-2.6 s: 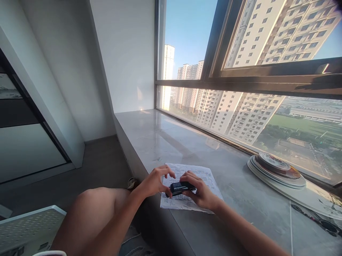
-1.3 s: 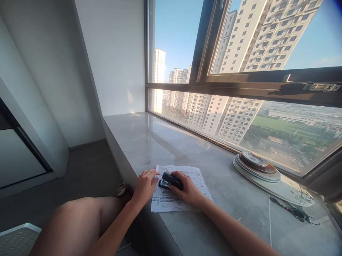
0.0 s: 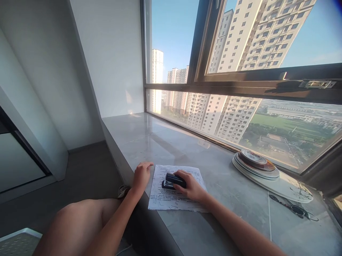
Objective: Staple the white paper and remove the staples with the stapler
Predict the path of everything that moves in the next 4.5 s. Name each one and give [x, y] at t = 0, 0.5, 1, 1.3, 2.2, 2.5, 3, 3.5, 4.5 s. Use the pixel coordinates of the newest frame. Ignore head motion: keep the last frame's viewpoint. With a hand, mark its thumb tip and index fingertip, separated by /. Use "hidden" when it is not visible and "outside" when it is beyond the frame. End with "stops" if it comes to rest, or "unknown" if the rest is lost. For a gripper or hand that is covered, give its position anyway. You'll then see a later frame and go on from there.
black stapler with orange button: [174, 182] [177, 183] [177, 183] [177, 183] [195, 167] [192, 170] [195, 170] [190, 175] [188, 177]
white paper with handwriting: [178, 188] [178, 188] [178, 188] [178, 188] [158, 179] [158, 179] [159, 180] [162, 180] [164, 184]
short strip of staples: [152, 165] [176, 176] [204, 168] [202, 166] stops
left hand: [150, 165]/[154, 165] [175, 179]/[175, 181] [153, 174]/[152, 172] [155, 176]/[154, 175] [139, 168]/[143, 167] [139, 167]/[145, 166] [140, 167]/[146, 166] [143, 168]/[149, 167] [150, 173]/[153, 169]
right hand: [176, 184]/[174, 179] [181, 178]/[174, 177] [203, 163]/[204, 164] [204, 161]/[204, 160] [195, 167]/[192, 160] [194, 171]/[189, 164] [196, 173]/[190, 165] [188, 180]/[182, 173] [184, 171]/[189, 179]

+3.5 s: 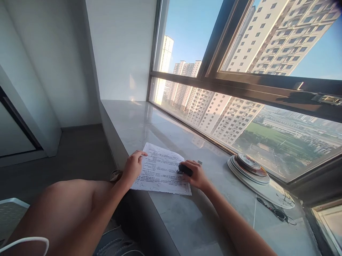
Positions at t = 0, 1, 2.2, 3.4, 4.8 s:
black stapler with orange button: [187, 170] [184, 171] [172, 170] [174, 172] [171, 173]
white paper with handwriting: [162, 170] [162, 174] [169, 180] stops
left hand: [141, 157]/[147, 156] [147, 163]/[150, 159] [152, 163]/[156, 163] [155, 165]/[159, 164] [152, 161]/[156, 158]
right hand: [185, 174]/[179, 167] [182, 164]/[185, 173] [171, 171]/[173, 168] [179, 150]/[175, 150] [178, 181]/[169, 176]

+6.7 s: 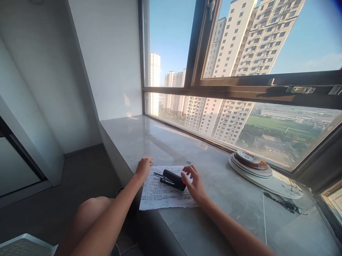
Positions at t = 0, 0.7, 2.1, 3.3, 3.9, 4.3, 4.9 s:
black stapler with orange button: [173, 180] [175, 178] [176, 178] [148, 187] [148, 187] [148, 187] [165, 182]
white paper with handwriting: [168, 188] [168, 188] [168, 188] [168, 188] [151, 192] [169, 187] [169, 187]
short strip of staples: [189, 162] [189, 162] [189, 162] hidden [155, 159] stops
left hand: [154, 163]/[155, 162] [158, 168]/[161, 166] [156, 178]/[158, 169] [146, 165]/[148, 163] [145, 163]/[147, 164] [150, 171]/[152, 170] [156, 177]/[155, 171]
right hand: [183, 173]/[183, 172] [175, 184]/[173, 176] [175, 184]/[173, 176] [188, 168]/[186, 163] [157, 167]/[154, 160] [173, 168]/[170, 160] [176, 179]/[174, 170]

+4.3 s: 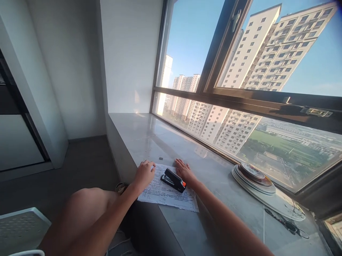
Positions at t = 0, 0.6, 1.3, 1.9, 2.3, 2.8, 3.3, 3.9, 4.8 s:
black stapler with orange button: [174, 181] [183, 177] [213, 177] [206, 176] [197, 175] [191, 177] [190, 178] [190, 178] [193, 175]
white paper with handwriting: [169, 187] [169, 187] [173, 183] stops
left hand: [154, 167]/[156, 167] [159, 174]/[158, 168] stops
right hand: [176, 169]/[173, 161] [179, 180]/[178, 170] [209, 179]/[204, 171] [201, 173]/[199, 175] [195, 171]/[195, 179] [192, 172]/[193, 180] [192, 172]/[194, 180] [192, 173]/[193, 180] [191, 173]/[190, 174]

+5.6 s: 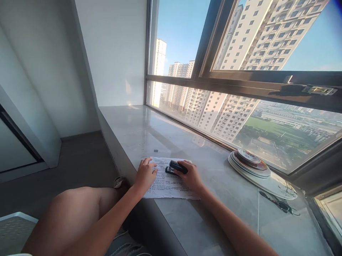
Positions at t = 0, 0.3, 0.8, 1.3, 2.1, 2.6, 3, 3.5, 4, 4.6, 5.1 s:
short strip of staples: hidden hidden hidden hidden hidden hidden [155, 160] [173, 170] [189, 157] [192, 157] [191, 153]
left hand: [156, 168]/[157, 166] [156, 169]/[158, 167] [161, 165]/[165, 163] [160, 165]/[164, 162] [160, 164]/[163, 163] [160, 162]/[162, 160] [157, 156]/[156, 154] [177, 170]/[173, 165] [170, 160]/[169, 160] [155, 157]/[157, 156] [152, 157]/[156, 154]
right hand: [176, 168]/[177, 163] [180, 169]/[178, 164] [191, 168]/[184, 167] [192, 164]/[188, 162] [182, 174]/[181, 168] [183, 176]/[175, 172] [182, 170]/[182, 166] [179, 175]/[176, 170] [190, 161]/[191, 163] [196, 158]/[192, 155] [196, 157]/[192, 157]

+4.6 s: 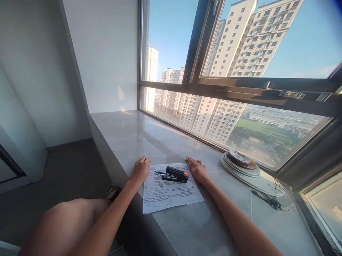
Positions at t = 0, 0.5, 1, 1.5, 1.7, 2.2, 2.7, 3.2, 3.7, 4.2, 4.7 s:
short strip of staples: hidden hidden [149, 159] [155, 165] [158, 167] hidden hidden hidden hidden hidden hidden
left hand: [149, 163]/[152, 163] [147, 163]/[150, 160] [148, 161]/[150, 161] [156, 166]/[157, 163] [158, 167]/[160, 165] [160, 173]/[164, 172] [160, 174]/[162, 171] [160, 174]/[162, 172] [160, 174]/[161, 171] [160, 175]/[161, 172] [155, 176]/[157, 175]
right hand: [190, 162]/[187, 159] [190, 161]/[187, 161] [174, 179]/[171, 169] stops

